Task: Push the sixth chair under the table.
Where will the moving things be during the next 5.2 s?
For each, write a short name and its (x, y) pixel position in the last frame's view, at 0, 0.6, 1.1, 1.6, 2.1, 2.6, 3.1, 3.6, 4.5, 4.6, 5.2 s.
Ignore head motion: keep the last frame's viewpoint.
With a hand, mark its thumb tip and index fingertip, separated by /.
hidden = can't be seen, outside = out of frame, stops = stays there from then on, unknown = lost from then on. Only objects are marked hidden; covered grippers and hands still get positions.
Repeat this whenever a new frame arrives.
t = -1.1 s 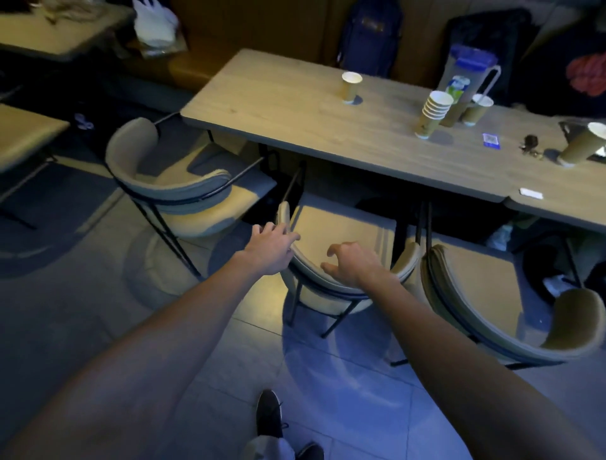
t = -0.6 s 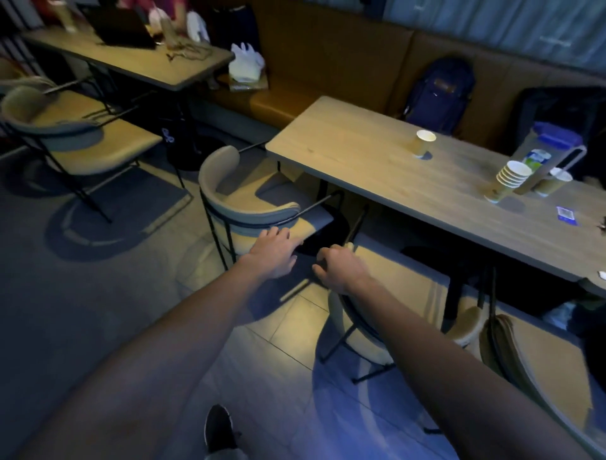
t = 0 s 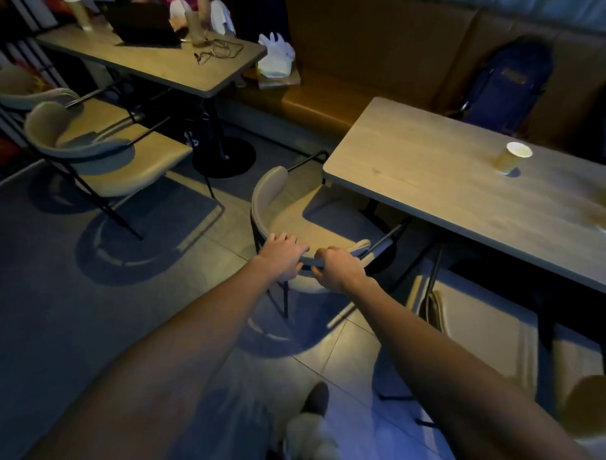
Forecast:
beige padded chair with curved back and black frame: (317, 232) (315, 228) (316, 235) (318, 244) (325, 257) (328, 268) (331, 270) (334, 272) (334, 270) (334, 270) (329, 273)
left hand: (303, 261)/(307, 245) (265, 243)/(272, 228) (267, 238)/(276, 234) (268, 248)/(279, 244) (286, 279)/(295, 273) (292, 296)/(303, 289) (296, 299)/(307, 293) (301, 302)/(313, 296) (304, 309)/(310, 294) (306, 310)/(310, 296) (347, 334)/(359, 318)
right hand: (313, 267)/(318, 260) (278, 239)/(288, 242) (280, 253)/(288, 250) (289, 266)/(294, 263) (315, 294)/(314, 290) (325, 310)/(323, 305) (330, 313)/(327, 308) (333, 317)/(332, 309) (332, 321)/(334, 310) (331, 323)/(334, 311) (353, 343)/(363, 322)

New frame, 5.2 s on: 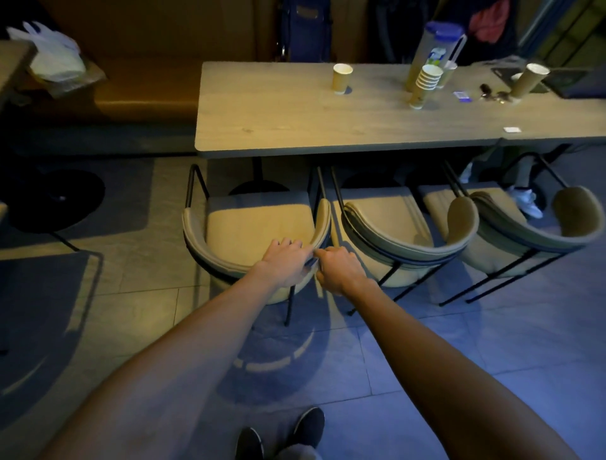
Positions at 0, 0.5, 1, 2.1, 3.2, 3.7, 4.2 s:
left hand: (310, 265)/(311, 249) (401, 258)/(394, 239) (454, 247)/(447, 231) (413, 250)/(415, 248) (413, 256)/(417, 248) (415, 256)/(418, 251) (435, 253)/(422, 249)
right hand: (319, 269)/(316, 251) (407, 256)/(404, 244) (477, 244)/(466, 232) (450, 251)/(437, 251) (451, 253)/(439, 255) (455, 255)/(441, 255) (456, 255)/(444, 252)

